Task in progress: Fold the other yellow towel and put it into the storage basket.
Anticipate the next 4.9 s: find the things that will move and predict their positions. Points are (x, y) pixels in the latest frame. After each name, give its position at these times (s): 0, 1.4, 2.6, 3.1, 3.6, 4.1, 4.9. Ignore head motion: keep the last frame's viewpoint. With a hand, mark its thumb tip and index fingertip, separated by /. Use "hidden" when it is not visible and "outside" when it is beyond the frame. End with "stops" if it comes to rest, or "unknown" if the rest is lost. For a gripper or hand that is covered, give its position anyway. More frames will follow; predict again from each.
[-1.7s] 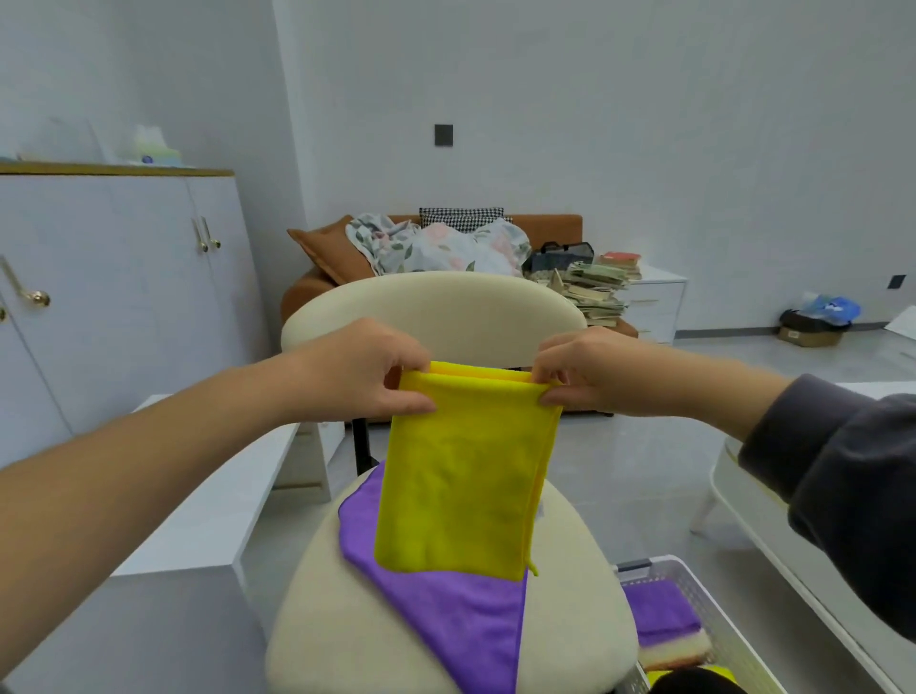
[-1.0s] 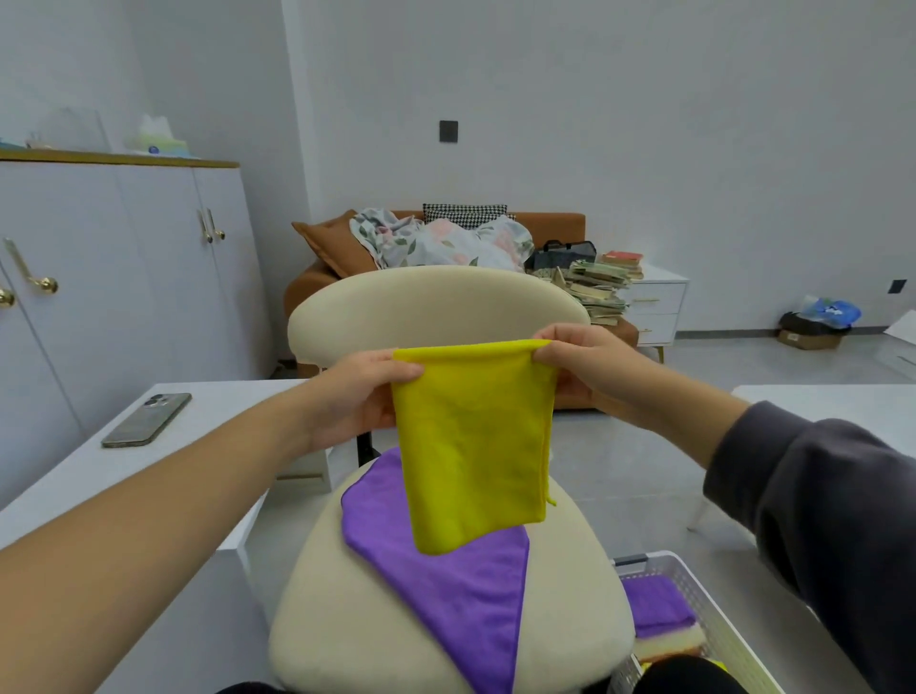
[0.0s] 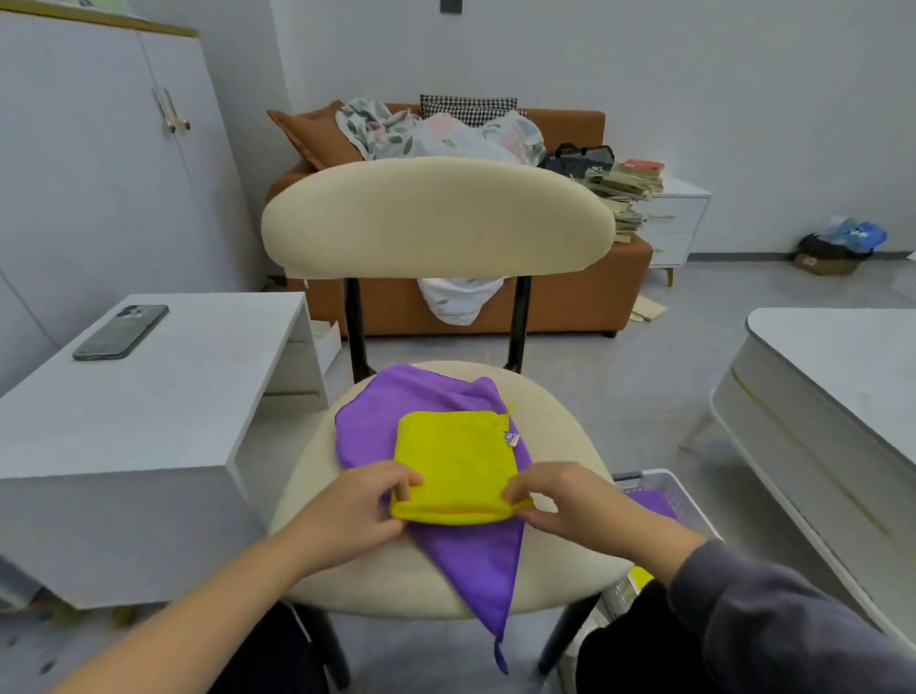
yellow towel: (455, 465) (455, 483) (454, 445) (457, 447) (454, 451) (459, 445) (451, 441)
left hand: (400, 525)/(406, 506) (391, 530)/(427, 486) (407, 433)/(399, 457) (409, 414)/(394, 435) (399, 420)/(396, 428) (449, 434)/(436, 406) (440, 406)/(428, 438)
right hand: (511, 513)/(508, 506) (527, 504)/(487, 466) (500, 442)/(501, 450) (500, 412)/(505, 438) (503, 418)/(510, 418) (472, 438)/(473, 406) (473, 443)/(476, 408)

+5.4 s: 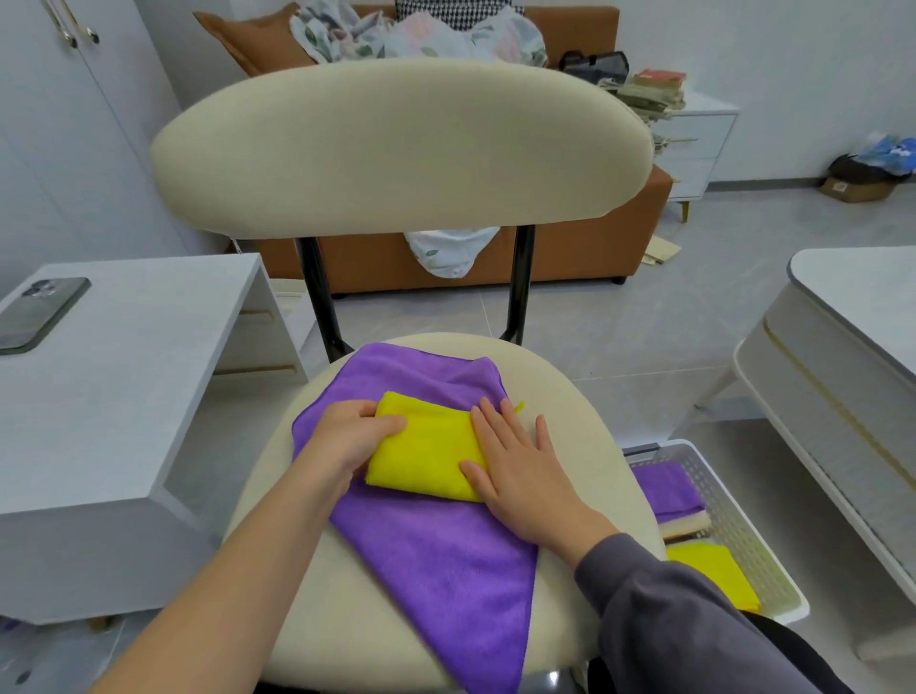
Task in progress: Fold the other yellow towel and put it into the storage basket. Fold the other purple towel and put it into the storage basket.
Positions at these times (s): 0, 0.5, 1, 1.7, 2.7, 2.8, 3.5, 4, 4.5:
yellow towel: (429, 449) (522, 432) (838, 416) (725, 567) (715, 577) (709, 580) (722, 570) stops
left hand: (405, 419)/(399, 414) (517, 387)/(538, 363) (750, 436)/(732, 432) (676, 549)/(661, 544) (690, 579)/(698, 589) (682, 580)/(682, 588) (706, 549)/(697, 558) (598, 452)/(622, 456) (370, 453)/(370, 432)
right hand: (469, 462)/(470, 402) (516, 416)/(514, 370) (858, 404)/(807, 388) (730, 585)/(737, 578) (714, 567)/(712, 566) (709, 567)/(710, 565) (756, 557)/(742, 546) (684, 472)/(671, 458) (500, 431)/(504, 405)

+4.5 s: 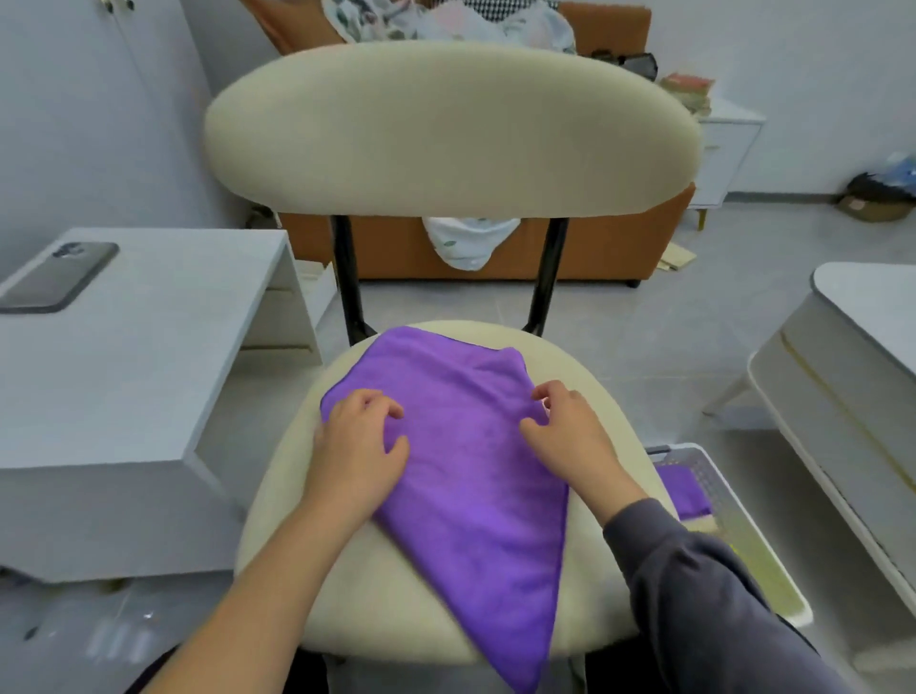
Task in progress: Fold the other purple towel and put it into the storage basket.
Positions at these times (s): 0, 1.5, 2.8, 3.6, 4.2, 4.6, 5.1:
purple towel: (461, 472) (475, 474) (469, 460) (470, 481) (467, 481) (475, 487) (474, 514)
left hand: (399, 433)/(399, 413) (355, 479)/(350, 398) (413, 588)/(398, 539) (392, 526)/(388, 515) (308, 502)/(319, 508) (304, 464)/(321, 470) (312, 510)/(330, 521)
right hand: (528, 419)/(531, 395) (572, 474)/(554, 445) (546, 540)/(545, 492) (555, 519)/(528, 471) (579, 487)/(573, 472) (609, 511)/(612, 503) (610, 472)/(602, 480)

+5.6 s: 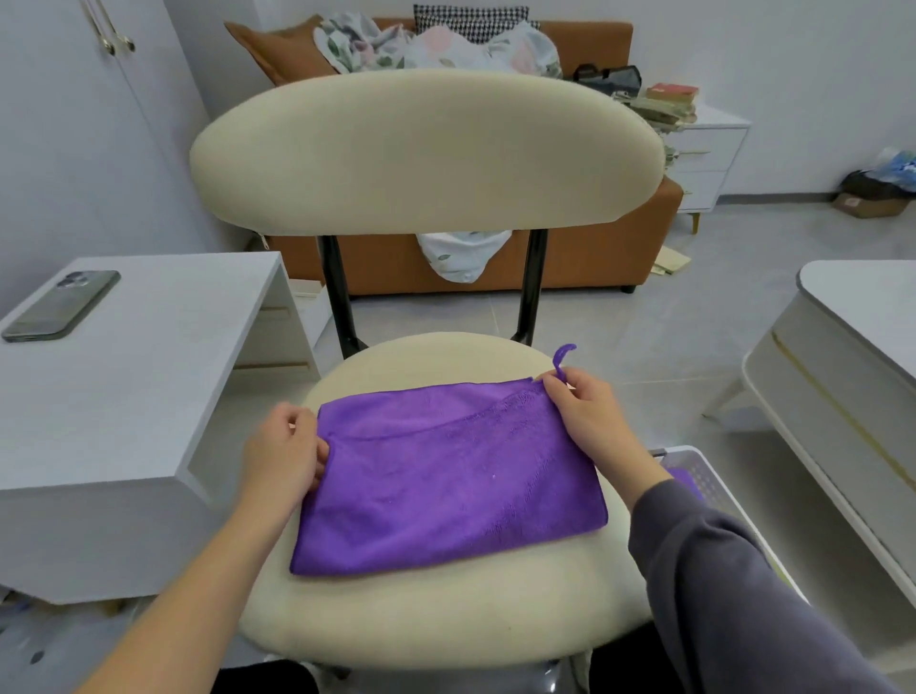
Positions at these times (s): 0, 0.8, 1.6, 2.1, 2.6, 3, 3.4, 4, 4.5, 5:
purple towel: (447, 477) (437, 459) (435, 453) (435, 453) (435, 453) (432, 454) (431, 460) (431, 476) (433, 468) (439, 476)
left hand: (308, 413)/(317, 431) (322, 387)/(315, 402) (351, 382)/(338, 381) (411, 420)/(385, 381) (341, 406)/(326, 384) (344, 407)/(337, 402) (335, 452)/(323, 478) (322, 517)/(303, 550) (370, 401)/(373, 378) (371, 458)/(354, 454)
right hand: (543, 375)/(533, 391) (534, 377)/(541, 400) (527, 359)/(543, 339) (464, 424)/(468, 385) (519, 411)/(531, 385) (533, 434)/(564, 444) (554, 463)/(577, 482) (580, 480)/(596, 499) (566, 489)/(584, 484) (553, 383)/(558, 381)

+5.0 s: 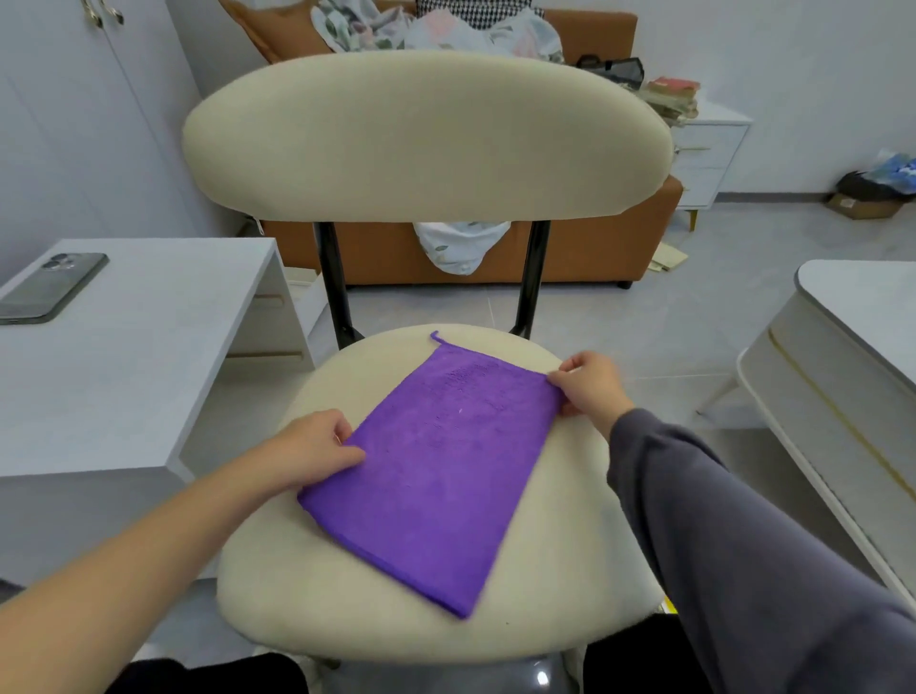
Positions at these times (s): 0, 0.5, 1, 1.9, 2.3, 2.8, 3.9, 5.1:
purple towel: (437, 469) (451, 470) (447, 471) (447, 471) (447, 471) (458, 464) (459, 473) (456, 489)
left hand: (366, 451)/(349, 446) (442, 459)/(428, 389) (450, 397)/(449, 388) (293, 378)/(295, 386) (344, 433)/(353, 422) (398, 544)/(381, 537) (356, 545)/(395, 529) (357, 461)/(369, 469)
right hand: (552, 378)/(558, 375) (490, 419)/(507, 374) (480, 432)/(498, 386) (475, 442)/(492, 395) (485, 442)/(494, 398) (549, 588)/(490, 501) (544, 597)/(496, 515) (552, 485)/(558, 515)

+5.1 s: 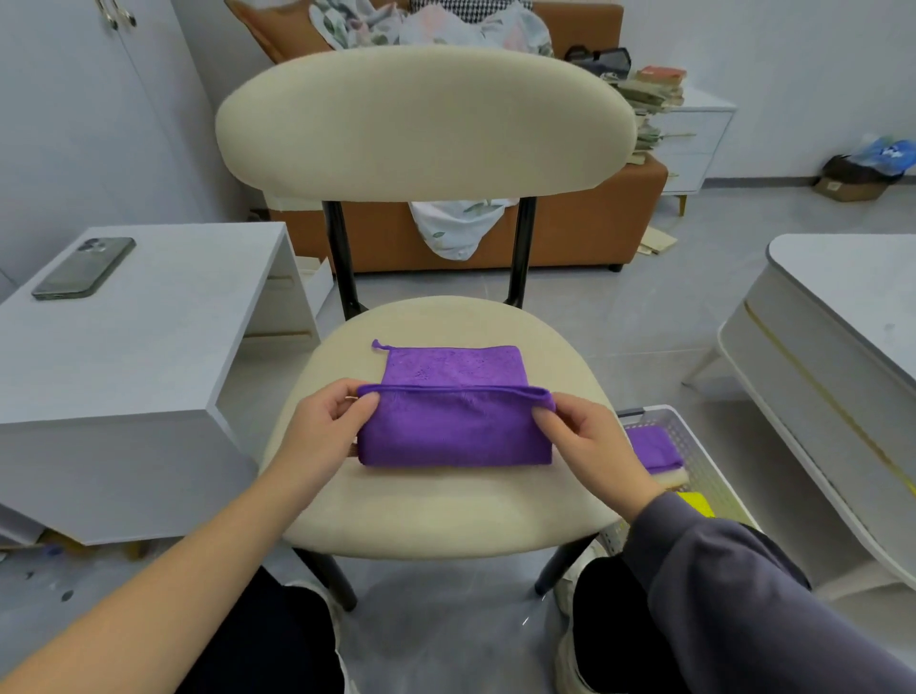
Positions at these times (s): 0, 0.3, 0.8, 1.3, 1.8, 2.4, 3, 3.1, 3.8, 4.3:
purple towel: (454, 412) (456, 389) (455, 385) (458, 383) (460, 382) (462, 385) (465, 383) (466, 383) (470, 371) (466, 365)
left hand: (371, 395)/(382, 399) (384, 342)/(393, 357) (391, 337)/(385, 361) (405, 338)/(389, 336) (443, 345)/(438, 314) (452, 360)/(438, 331) (427, 347)/(427, 354) (438, 362)/(437, 368) (433, 412)/(444, 403) (437, 388)/(447, 381)
right hand: (533, 407)/(539, 434) (523, 349)/(523, 375) (514, 342)/(517, 365) (512, 345)/(522, 352) (476, 350)/(486, 321) (481, 356)/(479, 333) (500, 356)/(482, 342) (505, 361)/(483, 344) (556, 380)/(523, 370) (501, 402)/(485, 357)

